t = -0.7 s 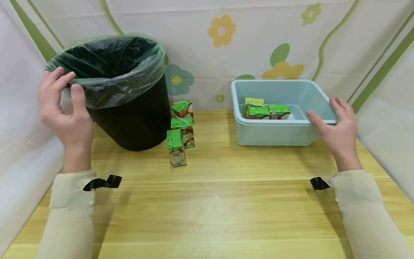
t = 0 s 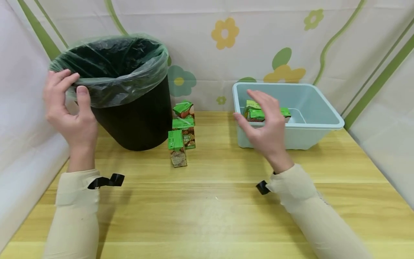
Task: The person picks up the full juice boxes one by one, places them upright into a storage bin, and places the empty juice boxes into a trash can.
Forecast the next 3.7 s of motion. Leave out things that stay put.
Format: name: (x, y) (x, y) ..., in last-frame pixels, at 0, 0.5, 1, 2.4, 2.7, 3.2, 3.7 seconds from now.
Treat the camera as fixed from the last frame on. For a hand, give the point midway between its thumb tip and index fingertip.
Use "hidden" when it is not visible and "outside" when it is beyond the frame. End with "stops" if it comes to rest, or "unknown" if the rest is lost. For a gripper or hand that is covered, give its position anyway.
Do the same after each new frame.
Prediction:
green pineapple juice box: (177, 149) (177, 149) (177, 149) (174, 140) (175, 127) (176, 104) (171, 77)
right hand: (242, 103) (190, 123) (175, 139) (176, 134) (179, 117) (186, 91) (192, 65)

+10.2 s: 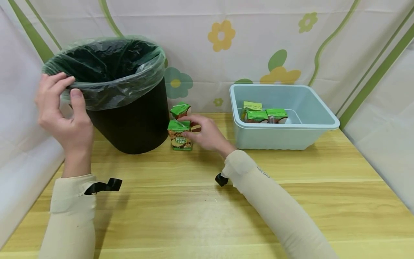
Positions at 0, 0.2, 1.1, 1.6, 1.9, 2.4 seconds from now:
green pineapple juice box: (180, 135) (181, 137) (176, 117) (175, 98) (173, 83) (164, 58)
right hand: (178, 127) (178, 127) (176, 105) (181, 81) (180, 63) (176, 33)

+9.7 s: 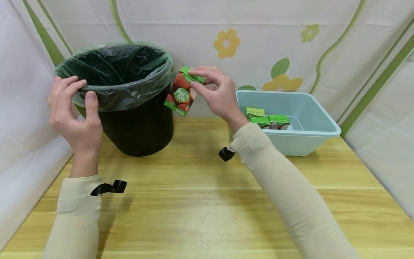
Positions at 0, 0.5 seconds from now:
red and green apple juice box: (183, 92) (184, 75)
right hand: (189, 77) (196, 56)

